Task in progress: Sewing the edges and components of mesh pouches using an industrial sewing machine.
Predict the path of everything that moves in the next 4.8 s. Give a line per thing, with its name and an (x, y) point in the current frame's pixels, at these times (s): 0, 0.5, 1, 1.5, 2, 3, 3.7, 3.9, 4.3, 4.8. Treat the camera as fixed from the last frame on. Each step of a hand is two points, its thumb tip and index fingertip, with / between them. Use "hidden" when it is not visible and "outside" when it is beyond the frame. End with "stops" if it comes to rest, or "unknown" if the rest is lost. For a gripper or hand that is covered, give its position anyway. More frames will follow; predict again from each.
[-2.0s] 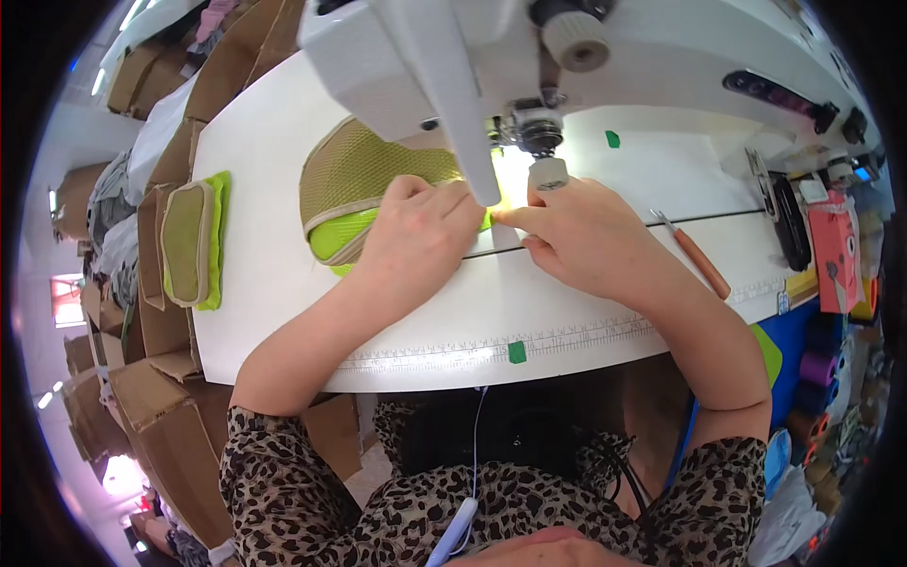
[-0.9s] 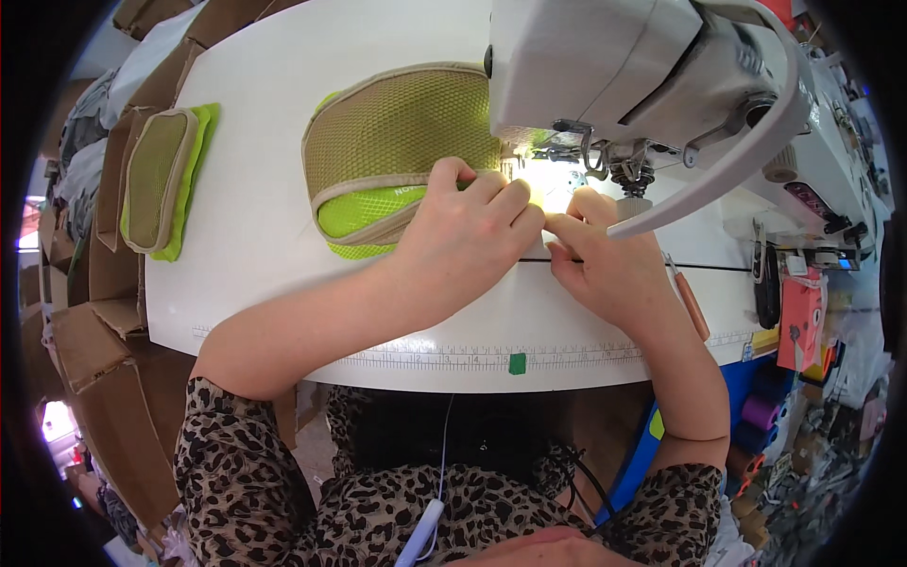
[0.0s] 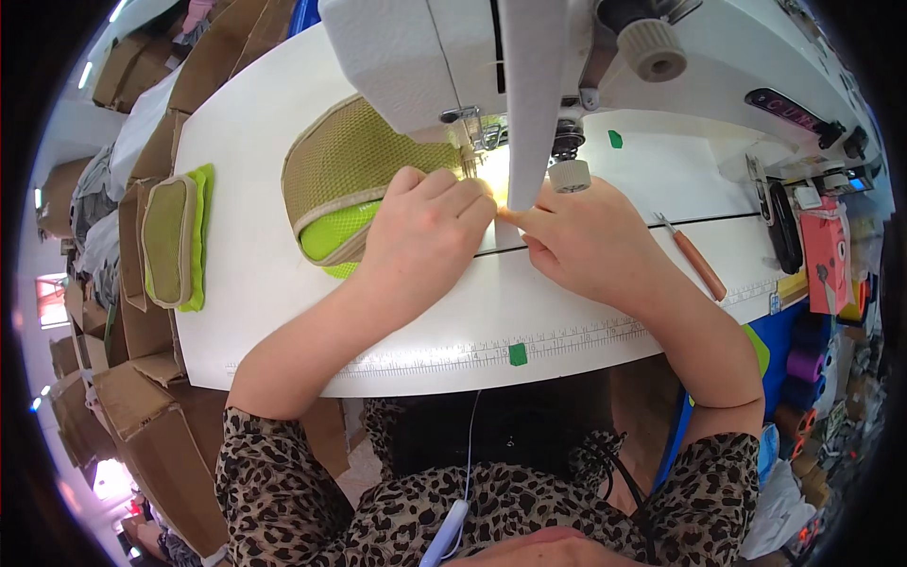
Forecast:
khaki mesh pouch with lime green backing: (380, 179) (380, 178) (376, 168) (384, 155) (377, 144) (384, 176) (375, 176) (380, 175) (376, 175) (385, 176)
left hand: (477, 223)/(478, 219) (490, 228)/(484, 227) (489, 213)/(481, 213) (454, 169)/(453, 161) (457, 171)/(459, 162) (465, 181)/(463, 172) (459, 202)/(460, 197) (471, 201)/(468, 200) (465, 200)/(466, 196) (480, 202)/(480, 197)
right hand: (540, 240)/(520, 222) (536, 240)/(534, 233) (533, 229)/(525, 215) (433, 319)/(407, 261) (407, 326)/(403, 251) (404, 333)/(405, 235) (418, 359)/(404, 249) (424, 360)/(408, 250) (415, 364)/(392, 253) (421, 367)/(414, 257)

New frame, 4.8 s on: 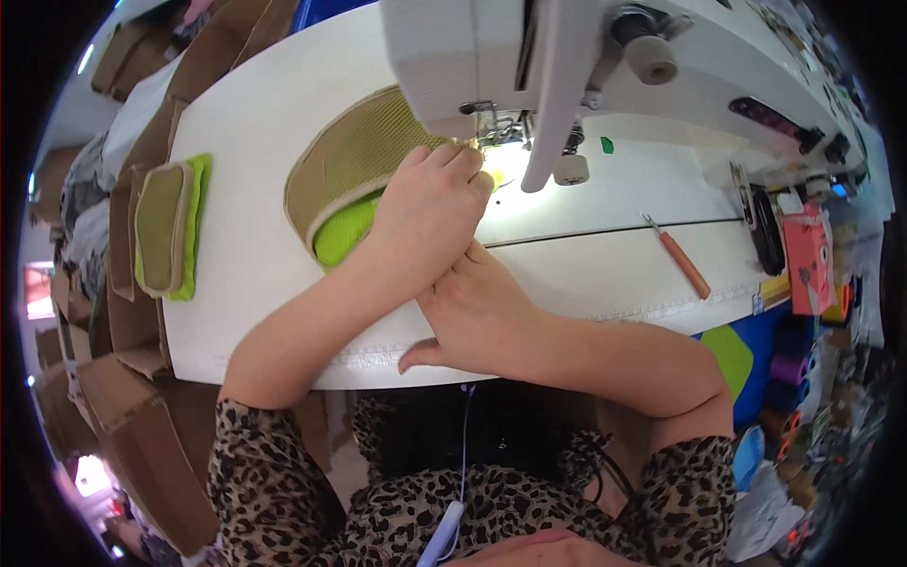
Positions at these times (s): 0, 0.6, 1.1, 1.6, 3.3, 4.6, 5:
khaki mesh pouch with lime green backing: (383, 173) (382, 190) (382, 195) (370, 191) (375, 197) (396, 214) (389, 207)
left hand: (472, 201)/(473, 197) (465, 195)/(464, 188) (450, 185)/(455, 174) (456, 181)/(450, 179) (459, 194)/(459, 186) (479, 217)/(472, 211) (471, 219)/(468, 207)
right hand: (409, 361)/(406, 253) (411, 368)/(416, 257) (402, 370)/(410, 258) (419, 373)/(413, 256) (476, 383)/(428, 262) (510, 378)/(496, 294) (505, 373)/(485, 285)

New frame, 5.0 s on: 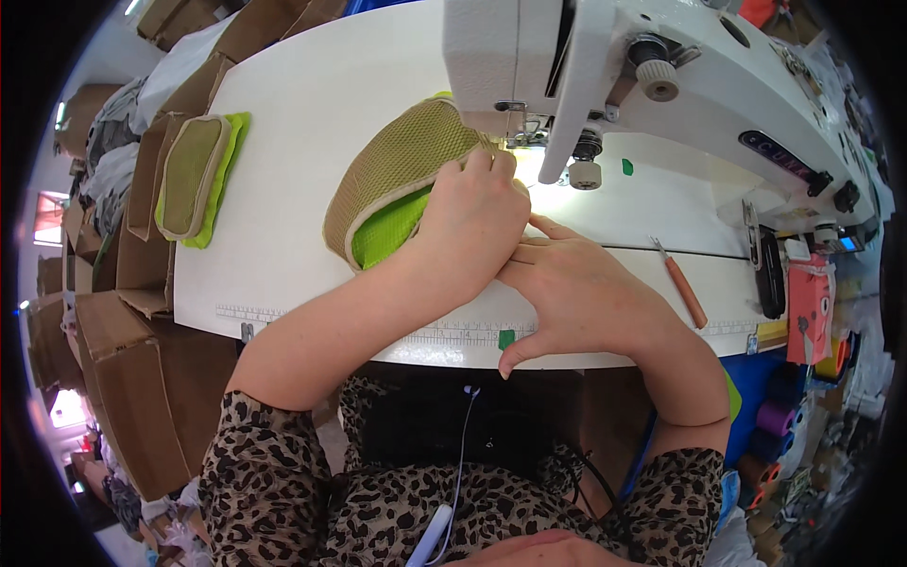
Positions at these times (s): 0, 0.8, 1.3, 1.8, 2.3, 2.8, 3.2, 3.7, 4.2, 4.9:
khaki mesh pouch with lime green backing: (419, 190) (418, 174) (422, 193) (422, 201) (420, 201) (427, 197) (427, 207) stops
left hand: (494, 215)/(493, 203) (475, 179)/(475, 174) (467, 186)/(466, 186) (492, 196)/(490, 196) (489, 208)/(489, 200) (484, 192)/(486, 185) (484, 193)/(480, 183) (466, 177)/(468, 170) (462, 195)/(477, 166) (483, 192)/(475, 183)
right hand: (504, 365)/(498, 278) (470, 253)/(454, 237) (487, 261)/(471, 243) (491, 282)/(488, 275) (497, 277)/(491, 265) (506, 267)/(494, 255) (501, 276)/(492, 267) (496, 270)/(495, 268) (492, 264)/(489, 262) (492, 260)/(488, 259)

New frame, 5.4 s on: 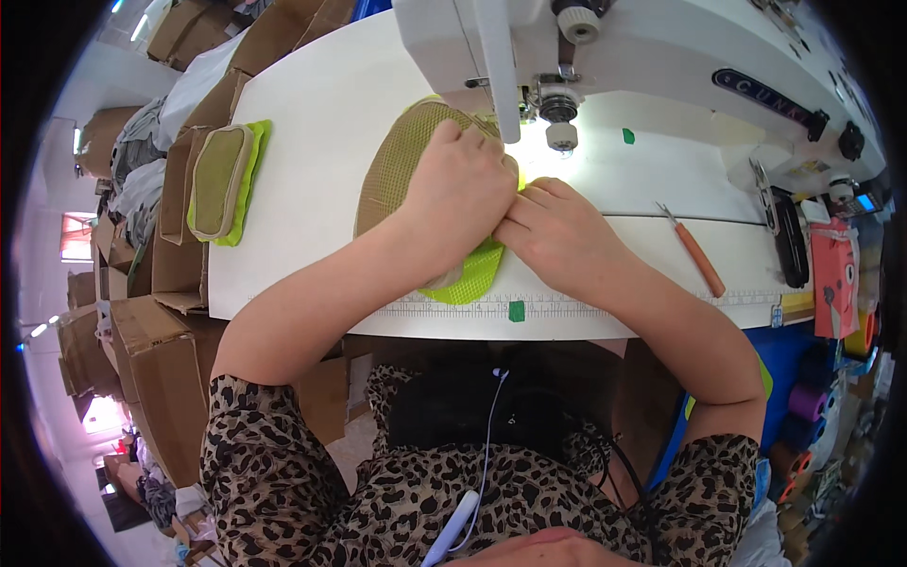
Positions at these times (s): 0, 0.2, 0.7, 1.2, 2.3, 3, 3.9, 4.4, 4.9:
left hand: (484, 184)/(483, 177) (489, 192)/(487, 188) (470, 174)/(472, 165) (489, 193)/(487, 186) (504, 227)/(509, 201) (484, 213)/(495, 189) (500, 222)/(502, 203) (503, 219)/(504, 201) (499, 212)/(502, 198)
right hand: (513, 239)/(511, 238) (514, 242)/(513, 240) (515, 234)/(511, 227) (509, 233)/(499, 224) (531, 251)/(517, 241) (512, 270)/(492, 239) (520, 295)/(507, 264) (523, 292)/(504, 261) (521, 303)/(506, 228)

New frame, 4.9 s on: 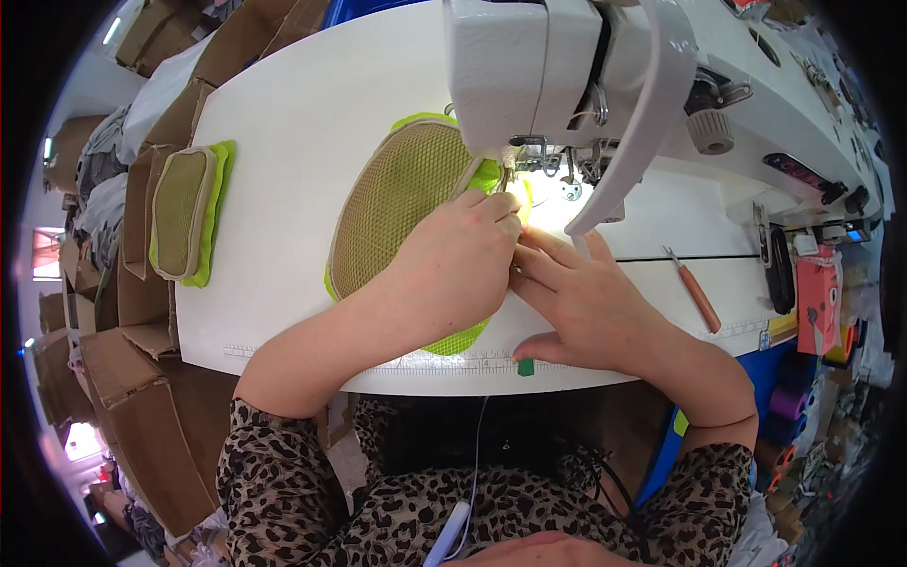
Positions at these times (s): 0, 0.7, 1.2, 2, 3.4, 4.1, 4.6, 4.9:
khaki mesh pouch with lime green backing: (422, 230) (432, 236) (434, 232) (444, 235) (448, 253) stops
left hand: (500, 258)/(502, 241) (512, 263)/(509, 246) (504, 256)/(512, 225) (483, 248)/(504, 224) (495, 293)/(498, 247) (464, 335)/(456, 299) (494, 344)/(506, 265) (503, 294)/(509, 247)
right hand: (523, 350)/(507, 274) (530, 324)/(522, 282) (522, 308)/(520, 274) (534, 295)/(528, 292) (514, 337)/(519, 328) (510, 308)/(531, 290) (505, 321)/(522, 294) (514, 324)/(525, 293)

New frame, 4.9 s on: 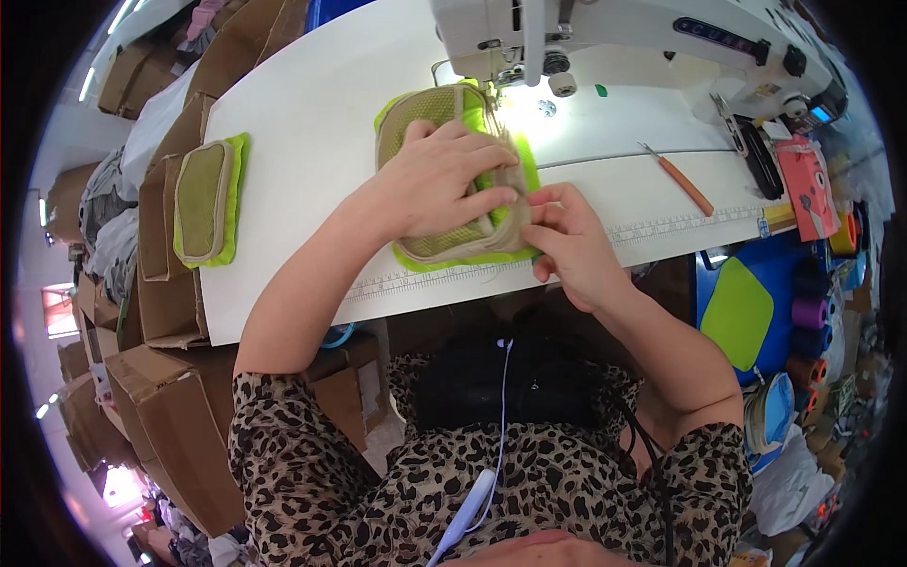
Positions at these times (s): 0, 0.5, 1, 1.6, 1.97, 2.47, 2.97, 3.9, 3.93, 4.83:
left hand: (505, 199)/(504, 165) (487, 179)/(505, 155) (488, 187)/(511, 159) (488, 194)/(517, 161) (488, 198)/(512, 161) (487, 197)/(512, 167) (499, 192)/(515, 163) (485, 197)/(505, 167) (482, 198)/(504, 169) (496, 192)/(509, 169)
right hand: (520, 228)/(526, 202) (520, 229)/(503, 187) (530, 254)/(511, 207) (538, 235)/(532, 217) (555, 252)/(540, 228) (561, 263)/(533, 237) (566, 249)/(541, 228) (546, 280)/(527, 242) (543, 282)/(525, 242) (539, 291)/(529, 242)

